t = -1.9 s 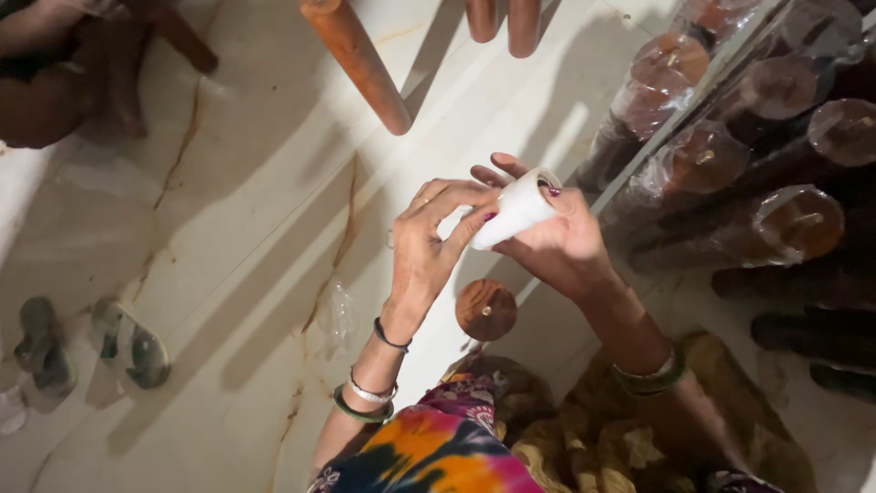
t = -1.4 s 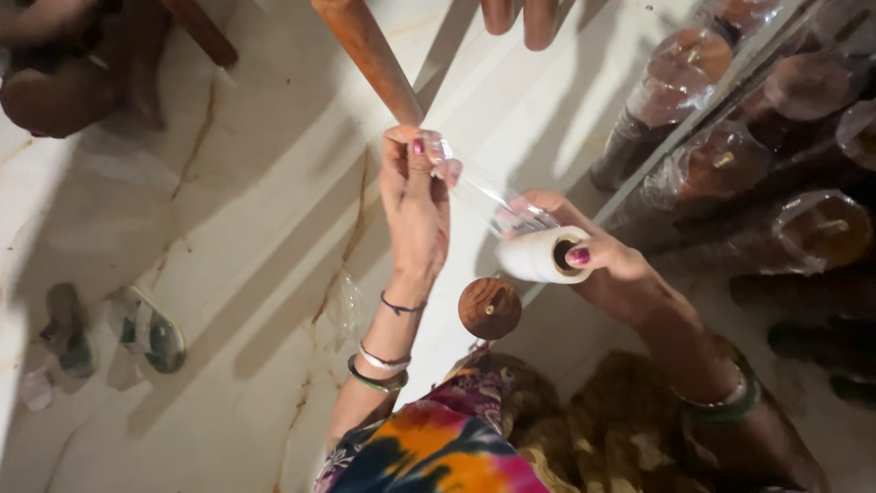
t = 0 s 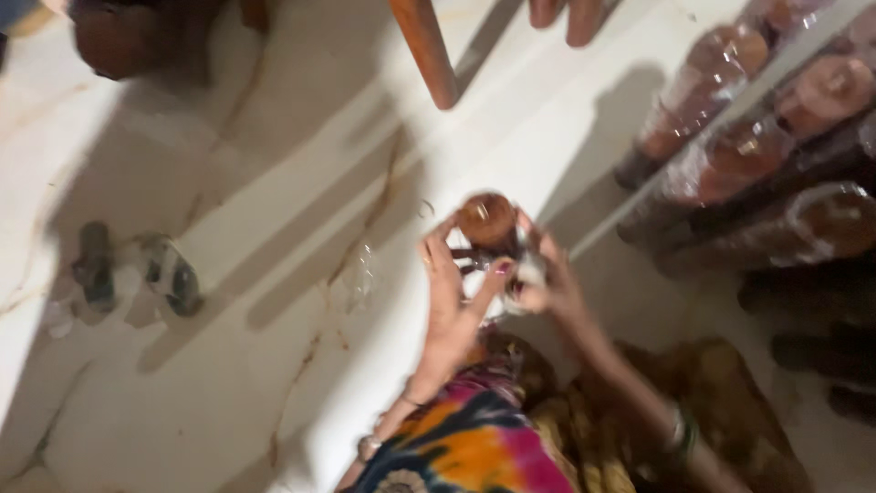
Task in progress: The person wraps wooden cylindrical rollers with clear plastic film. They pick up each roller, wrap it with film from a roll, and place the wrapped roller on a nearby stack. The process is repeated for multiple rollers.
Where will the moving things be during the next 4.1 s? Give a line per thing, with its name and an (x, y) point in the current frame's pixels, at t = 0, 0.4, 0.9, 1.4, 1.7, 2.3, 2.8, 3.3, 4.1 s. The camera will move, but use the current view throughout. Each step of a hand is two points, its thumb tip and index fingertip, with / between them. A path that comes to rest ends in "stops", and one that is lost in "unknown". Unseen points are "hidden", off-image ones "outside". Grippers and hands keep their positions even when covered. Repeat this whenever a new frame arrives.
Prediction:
roll of clear plastic film: (521, 283) (538, 248) (601, 262) (526, 324) (543, 267) (510, 249) (504, 254) (481, 256) (496, 247)
wooden roller with metal pin: (486, 226) (488, 242) (511, 247) (480, 237) (503, 236) (480, 213) (480, 195) (435, 195) (435, 202)
left hand: (510, 258)/(457, 207) (505, 277)/(498, 205) (525, 275)/(503, 220) (502, 252)/(443, 207) (513, 274)/(488, 191) (496, 247)/(477, 171) (508, 229)/(474, 153) (455, 208)/(396, 169) (336, 188)/(371, 178)
right hand: (508, 294)/(517, 212) (546, 251)/(519, 199) (606, 267)/(570, 228) (515, 327)/(526, 249) (539, 273)/(513, 208) (494, 245)/(498, 194) (481, 241)/(486, 196) (463, 259)/(480, 202) (495, 260)/(506, 217)

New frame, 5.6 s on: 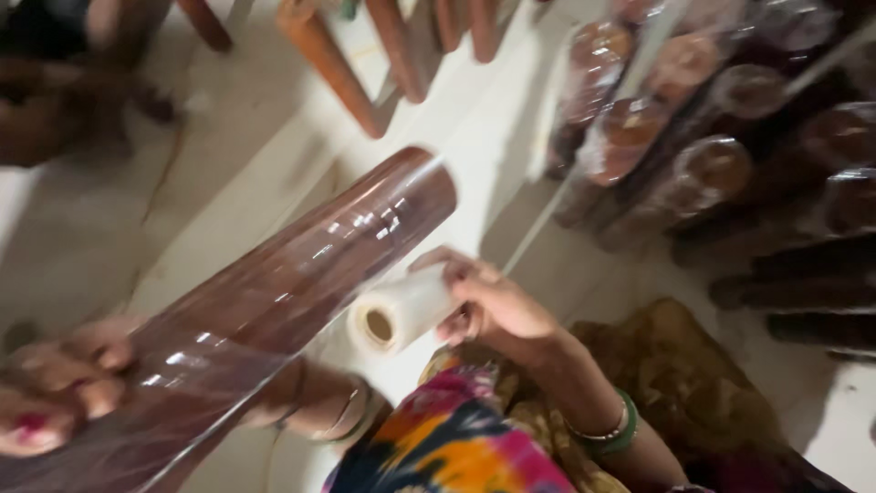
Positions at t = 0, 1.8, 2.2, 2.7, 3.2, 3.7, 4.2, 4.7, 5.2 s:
roll of clear plastic film: (404, 310) (597, 463) (572, 393) (565, 369) (557, 330) (524, 249) (482, 160) (463, 152) (544, 279)
wooden roller with metal pin: (253, 315) (333, 381) (524, 265) (629, 209) stops
wooden roller with metal pin: (333, 68) (333, 68) (333, 68) (333, 68) (336, 59) (440, 256) (463, 242) stops
left hand: outside/(30, 398) (214, 439)/(189, 362) (560, 286)/(531, 245) (630, 258)/(604, 182) (347, 24)/(300, 7) (466, 269)/(447, 240) (407, 199)/(419, 175) (436, 146)/(435, 138) (372, 206)/(367, 207)
right hand: (445, 285)/(413, 274) (587, 455)/(561, 442) (596, 403)/(567, 396) (588, 344)/(559, 347) (575, 292)/(544, 298) (550, 232)/(520, 224) (509, 146)/(479, 135) (481, 137)/(443, 116) (545, 280)/(515, 233)

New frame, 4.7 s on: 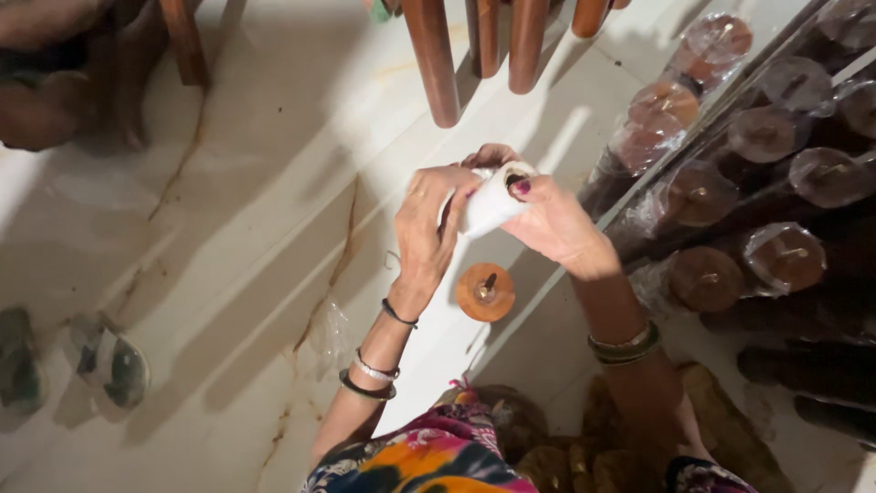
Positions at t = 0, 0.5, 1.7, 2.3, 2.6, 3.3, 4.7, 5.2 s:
roll of clear plastic film: (495, 200) (568, 345) (511, 282) (512, 282) (474, 301) (444, 310) outside (482, 487)
wooden roller with metal pin: (485, 293) (485, 293) (492, 267) (473, 277) (474, 243) (429, 239) outside outside
left hand: (466, 190)/(466, 182) (389, 242)/(384, 243) (499, 290)/(521, 247) (507, 277)/(500, 251) (512, 261)/(476, 196) (463, 249)/(423, 215) outside outside
right hand: (519, 189)/(477, 158) (570, 348)/(540, 288) (532, 278)/(502, 238) (499, 282)/(480, 240) (462, 276)/(490, 211) (411, 305)/(429, 242) outside (520, 439)/(504, 330)

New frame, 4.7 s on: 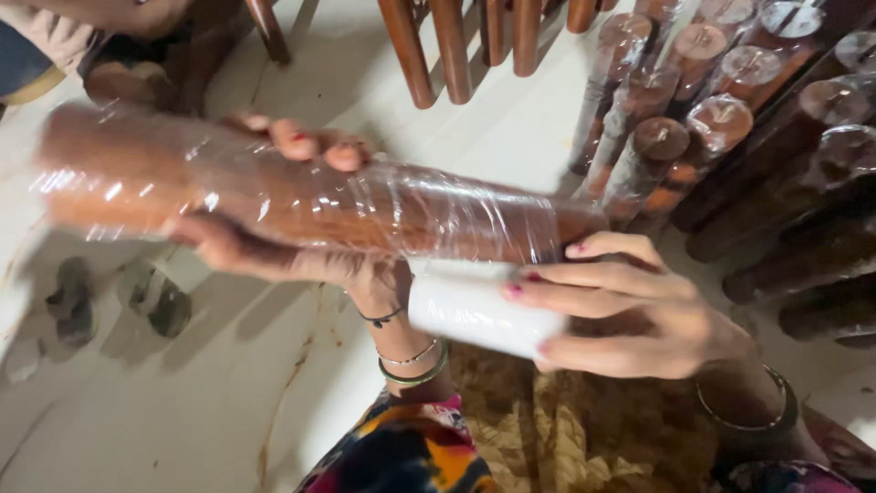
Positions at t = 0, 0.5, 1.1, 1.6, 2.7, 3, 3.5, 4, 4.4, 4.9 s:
roll of clear plastic film: (486, 310) (485, 317) (488, 291) (554, 278) (567, 190) (503, 229) (523, 167) (514, 194) (589, 405) (620, 408)
wooden roller with metal pin: (315, 199) (254, 294) (310, 220) (292, 225) (353, 107) (325, 150) (292, 144) (357, 115) (421, 109) (767, 224)
left hand: (201, 256)/(229, 146) (179, 421)/(184, 259) (128, 300)/(173, 184) (158, 301)/(209, 194) (341, 123)/(365, 97) (302, 135)/(318, 134) (279, 167)/(297, 129) (375, 114)/(337, 93) (465, 145)/(421, 125) (727, 261)/(711, 211)
right hand: (568, 345)/(577, 306) (513, 247)/(504, 203) (529, 269)/(506, 251) (572, 321)/(570, 211) (545, 241)/(539, 184) (504, 235)/(500, 189) (486, 212)/(489, 104) (499, 221)/(498, 167) (614, 452)/(582, 408) (638, 425)/(616, 384)

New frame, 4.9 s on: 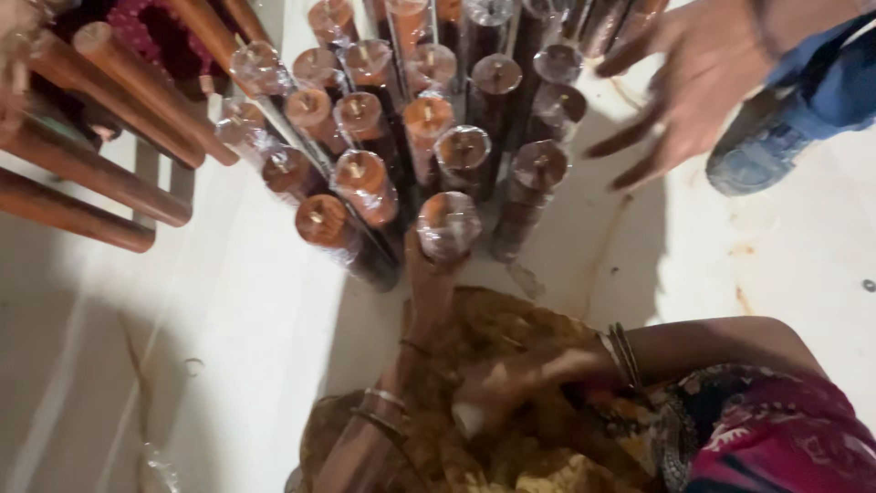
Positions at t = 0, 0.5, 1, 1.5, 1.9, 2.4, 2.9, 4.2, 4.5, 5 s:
roll of clear plastic film: (475, 414) (482, 329) (451, 340) (234, 280) (201, 227) (239, 233) (270, 220) (198, 251) (201, 264) (193, 294)
wooden roller with metal pin: (446, 233) (431, 203) stops
wooden roller with metal pin: (99, 173) (99, 173) (99, 173) (77, 166) (61, 161) (210, 283) (253, 307) (139, 312) stops
left hand: (467, 249)/(433, 217) (462, 234)/(424, 211) (430, 320)/(418, 287) unknown
right hand: (492, 419)/(464, 392) (484, 353)/(474, 317) (453, 367)/(433, 325) (219, 258)/(217, 262) (240, 172)/(192, 198) (270, 193)/(243, 192) (312, 193)/(283, 189) (255, 229)/(205, 196) (238, 240)/(193, 225) (223, 256)/(199, 260)

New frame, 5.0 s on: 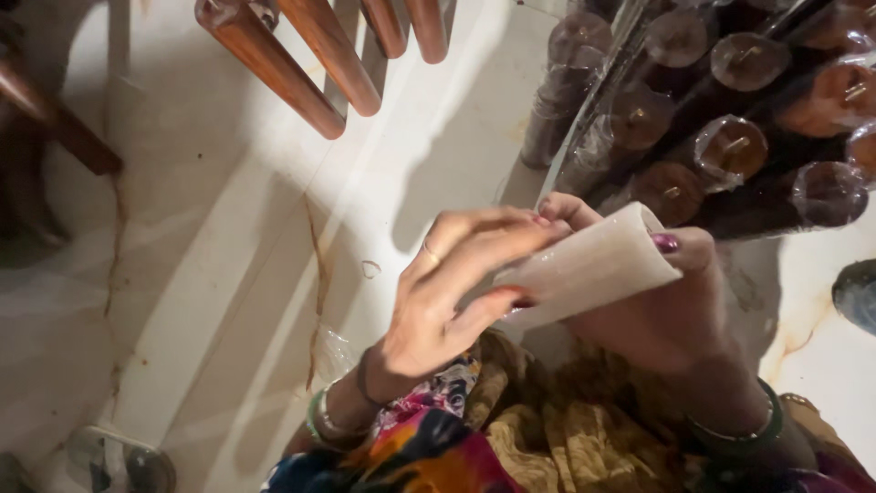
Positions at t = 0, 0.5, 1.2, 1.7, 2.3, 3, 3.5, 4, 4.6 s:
roll of clear plastic film: (586, 268) (564, 315) (611, 277) (550, 324) (502, 224) (442, 236) (424, 213) (413, 233) (408, 274)
wooden roller with metal pin: (534, 276) (534, 276) (534, 276) (513, 282) (443, 230) (370, 201) (360, 184) (339, 203) (325, 228)
left hand: (529, 284)/(532, 237) (498, 263)/(504, 258) (442, 115)/(451, 124) (474, 312)/(475, 297) (468, 238)/(447, 182) (381, 172)/(369, 161) (392, 177)/(350, 150) (376, 205)/(331, 180) (368, 222)/(294, 213)
right hand: (655, 240)/(543, 211) (614, 302)/(512, 257) (625, 308)/(577, 221) (560, 331)/(540, 259) (511, 230)/(469, 193) (429, 251)/(414, 198) (422, 232)/(404, 186) (416, 249)/(395, 215) (394, 278)/(386, 232)

